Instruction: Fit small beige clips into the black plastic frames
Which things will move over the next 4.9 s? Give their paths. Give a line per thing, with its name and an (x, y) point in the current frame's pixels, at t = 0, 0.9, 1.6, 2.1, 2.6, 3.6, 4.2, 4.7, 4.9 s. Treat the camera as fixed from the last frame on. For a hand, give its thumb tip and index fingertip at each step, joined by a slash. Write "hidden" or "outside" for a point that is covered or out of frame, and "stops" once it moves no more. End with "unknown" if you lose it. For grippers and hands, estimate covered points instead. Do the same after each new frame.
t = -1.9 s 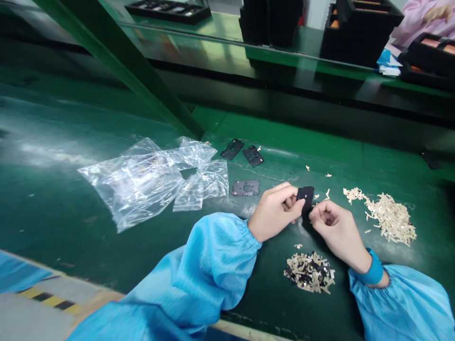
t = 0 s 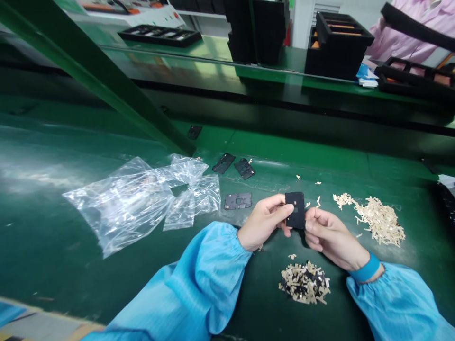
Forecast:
left hand: (297, 207)/(297, 208) (295, 204)/(292, 189) (295, 205)/(286, 196) (295, 204)/(287, 196) (297, 206)/(289, 197) (296, 204)/(288, 196) (293, 201)/(282, 196) (297, 206)/(285, 205) (296, 206)/(284, 206)
right hand: (306, 225)/(311, 228) (316, 206)/(316, 215) (312, 216)/(312, 220) (311, 219)/(311, 225) (316, 216)/(314, 221) (311, 221)/(307, 225) (311, 223)/(308, 222) (306, 227)/(311, 206) (309, 226)/(309, 209)

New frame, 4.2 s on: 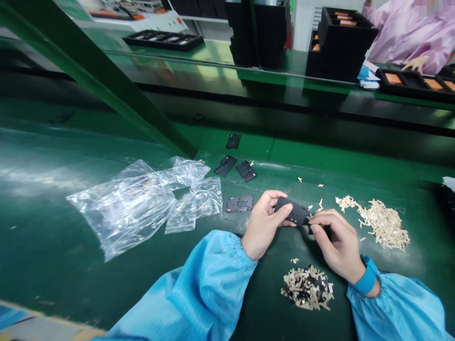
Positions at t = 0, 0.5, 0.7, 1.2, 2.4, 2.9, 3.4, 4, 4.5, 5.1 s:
black plastic frame: (292, 211) (298, 217) (297, 216) (296, 219) (298, 226) (370, 163) stops
left hand: (296, 205)/(284, 199) (300, 210)/(287, 208) (299, 209)/(286, 209) (303, 213)/(291, 209) (306, 216)/(297, 207) (289, 200)/(291, 197) (280, 191)/(285, 195) (290, 199)/(295, 204) stops
right hand: (314, 227)/(310, 226) (309, 231)/(314, 209) (312, 229)/(312, 212) (305, 232)/(310, 217) (306, 226)/(313, 231) (299, 248)/(302, 253) (295, 262)/(296, 267) (297, 270)/(298, 276) (298, 274)/(299, 279) (300, 261)/(301, 267)

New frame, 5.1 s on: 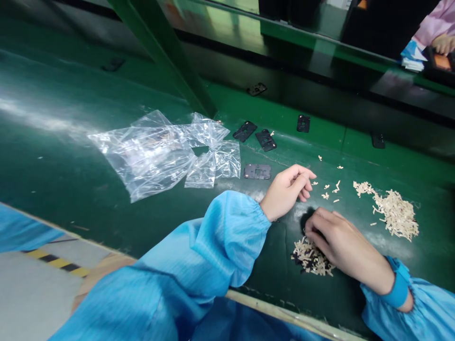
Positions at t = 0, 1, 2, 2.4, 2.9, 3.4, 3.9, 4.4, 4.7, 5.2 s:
small beige and black clip: hidden hidden (311, 213) (320, 195) (329, 195) (318, 200) (318, 196) (319, 198) (318, 202) (321, 197)
left hand: (311, 174)/(314, 180) (314, 208)/(314, 214) (313, 193)/(313, 190) (312, 201)/(317, 195) (318, 198)/(317, 204) (324, 195)/(319, 200) (314, 194)/(315, 192) (317, 197)/(320, 200) (314, 201)/(319, 203) (307, 190)/(312, 194)
right hand: (309, 232)/(310, 238) (319, 213)/(323, 218) (314, 215)/(313, 222) (322, 200)/(323, 201) (334, 189)/(332, 196) (325, 204)/(317, 206) (322, 198)/(322, 201) (321, 202)/(320, 208) stops

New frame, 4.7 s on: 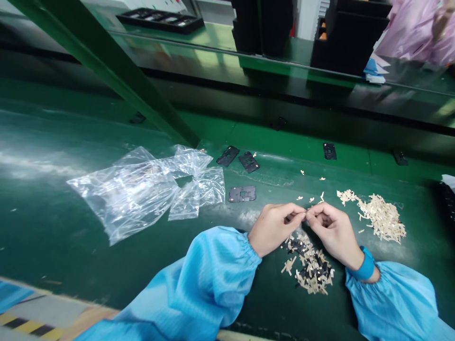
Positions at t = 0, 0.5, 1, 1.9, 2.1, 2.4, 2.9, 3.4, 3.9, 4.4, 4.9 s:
small beige and black clip: (305, 217) (307, 211) (306, 211) (307, 210) (309, 208) (309, 208) (306, 213) (307, 210) (307, 210) (306, 212) (305, 215)
left hand: (301, 216)/(306, 217) (292, 206)/(298, 210) (300, 209)/(307, 210) (305, 215)/(304, 222) (302, 211)/(302, 216) (292, 200)/(293, 213) (300, 213)/(301, 218) (300, 210)/(300, 216) (294, 206)/(301, 209) (299, 213)/(300, 218) (299, 216)/(301, 222)

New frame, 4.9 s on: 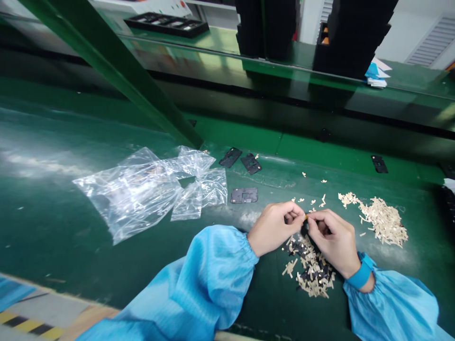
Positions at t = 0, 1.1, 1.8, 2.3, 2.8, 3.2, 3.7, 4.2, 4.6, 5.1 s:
black plastic frame: (325, 134) (325, 134) (325, 134) (325, 134) (326, 155) (327, 170) (305, 196) stops
small beige and black clip: (306, 217) (313, 210) (306, 236) (321, 216) (332, 216) (329, 215) (309, 208) (303, 208) (302, 209) hidden
left hand: (301, 218)/(303, 224) (303, 231)/(301, 224) (305, 236)/(301, 228) (322, 167)/(319, 168) (347, 143)/(348, 144) (318, 168)/(315, 172) (307, 194)/(297, 196) (302, 196)/(293, 198) (302, 196)/(296, 198) (302, 196)/(298, 197)
right hand: (311, 220)/(306, 223) (318, 206)/(316, 218) (308, 240)/(310, 241) (329, 206)/(321, 224) (345, 199)/(331, 222) (343, 199)/(327, 216) (316, 208)/(309, 212) (316, 206)/(305, 216) (315, 207)/(304, 214) (316, 206)/(305, 211)

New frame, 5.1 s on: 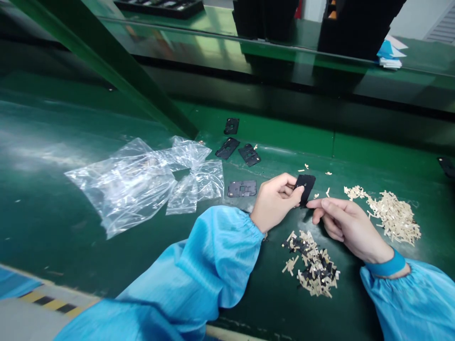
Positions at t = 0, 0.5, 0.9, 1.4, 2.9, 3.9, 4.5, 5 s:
black plastic frame: (305, 189) (305, 190) (306, 191) (304, 190) (315, 198) (308, 192) stops
left hand: (305, 190)/(300, 190) (306, 191)/(302, 191) (308, 192)/(302, 191) (307, 192)/(300, 191) (319, 196)/(307, 195) (315, 194)/(301, 191) stops
right hand: (320, 201)/(307, 206) (321, 201)/(309, 206) (321, 200)/(310, 207) (321, 201)/(310, 208) (322, 208)/(321, 212) (327, 204)/(326, 203) (327, 205)/(323, 210) (326, 206)/(322, 210)

